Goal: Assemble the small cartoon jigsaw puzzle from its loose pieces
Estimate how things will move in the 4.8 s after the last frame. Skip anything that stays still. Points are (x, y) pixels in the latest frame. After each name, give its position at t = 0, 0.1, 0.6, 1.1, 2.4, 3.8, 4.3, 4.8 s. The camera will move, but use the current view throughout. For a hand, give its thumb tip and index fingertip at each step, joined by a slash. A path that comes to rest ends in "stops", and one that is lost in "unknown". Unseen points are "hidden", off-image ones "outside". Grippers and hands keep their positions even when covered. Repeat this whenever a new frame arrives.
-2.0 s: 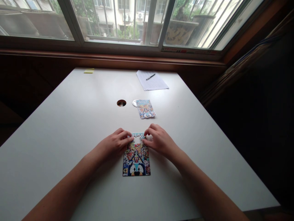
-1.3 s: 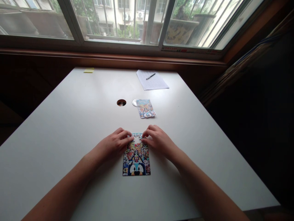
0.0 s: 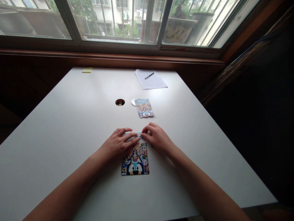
partly assembled cartoon jigsaw puzzle: (135, 155) (135, 155) (135, 155) (135, 155) (135, 155) (135, 155) (133, 152) (132, 150)
left hand: (132, 145)/(139, 140) (132, 146)/(139, 139) (131, 145)/(139, 140) (130, 144)/(138, 140) (130, 141)/(136, 137) (128, 143)/(132, 131) (126, 140)/(131, 132) (126, 139)/(130, 131)
right hand: (142, 134)/(143, 135) (142, 134)/(143, 135) (141, 135)/(143, 135) (141, 134)/(143, 135) (149, 127)/(149, 129) (167, 129)/(162, 128) (167, 137)/(163, 133) (165, 134)/(160, 132)

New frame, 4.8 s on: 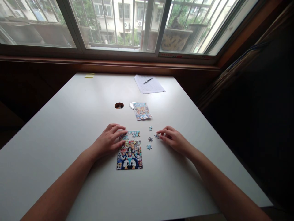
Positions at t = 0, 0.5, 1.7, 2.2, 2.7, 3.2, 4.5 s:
light blue jigsaw piece: (149, 147) (149, 147) (138, 134) (130, 134) (128, 134) (130, 134) (132, 134)
right hand: (161, 136)/(157, 134) (152, 148)/(147, 144) (140, 134)/(139, 133) (134, 133)/(131, 133) (134, 134)/(129, 134) (133, 133)/(132, 133) (136, 132)/(135, 133)

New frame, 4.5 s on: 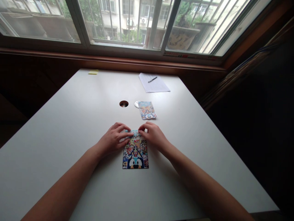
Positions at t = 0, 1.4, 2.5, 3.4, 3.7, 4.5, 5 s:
right hand: (141, 131)/(140, 132) (138, 137)/(137, 135) (137, 137)/(136, 137) (137, 139)/(135, 136) (137, 138)/(136, 137) (140, 136)/(139, 137) (140, 137)/(136, 134)

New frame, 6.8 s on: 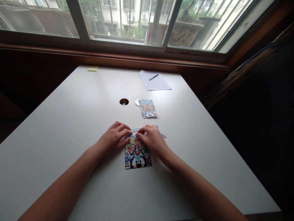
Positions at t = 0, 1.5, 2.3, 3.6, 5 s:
blue multicolored jigsaw piece: (164, 136) (164, 136) (164, 136) (164, 135) (140, 135)
left hand: (129, 138)/(133, 134) (129, 139)/(135, 136) (129, 140)/(135, 138) (129, 143)/(137, 140) (130, 145)/(139, 141)
right hand: (138, 134)/(138, 135) (147, 128)/(147, 130) (158, 128)/(155, 130) (165, 137)/(160, 135) (144, 136)/(141, 136)

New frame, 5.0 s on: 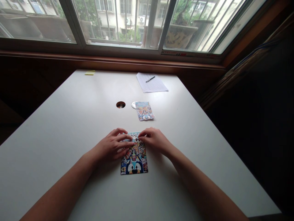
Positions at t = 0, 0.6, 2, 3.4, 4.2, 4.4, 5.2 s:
left hand: (127, 149)/(136, 144) (128, 148)/(137, 142) (129, 147)/(137, 141) (129, 147)/(137, 141) (128, 148)/(137, 142) (128, 148)/(137, 142) (126, 143)/(133, 137)

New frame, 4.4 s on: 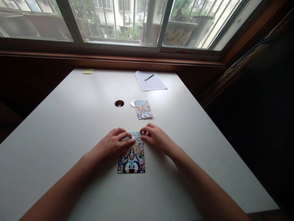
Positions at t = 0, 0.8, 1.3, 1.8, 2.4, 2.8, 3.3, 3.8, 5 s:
left hand: (127, 146)/(136, 141) (125, 141)/(131, 136) (126, 143)/(133, 135) (125, 144)/(135, 135) (125, 144)/(135, 135) (125, 143)/(134, 132) (125, 143)/(134, 132) (129, 142)/(133, 140) (129, 140)/(133, 137)
right hand: (142, 137)/(141, 134) (140, 141)/(139, 139) (140, 143)/(139, 140) (140, 142)/(138, 140) (140, 142)/(139, 140) (140, 141)/(138, 140) (141, 139)/(141, 139) (138, 140)/(139, 137) (137, 140)/(136, 138)

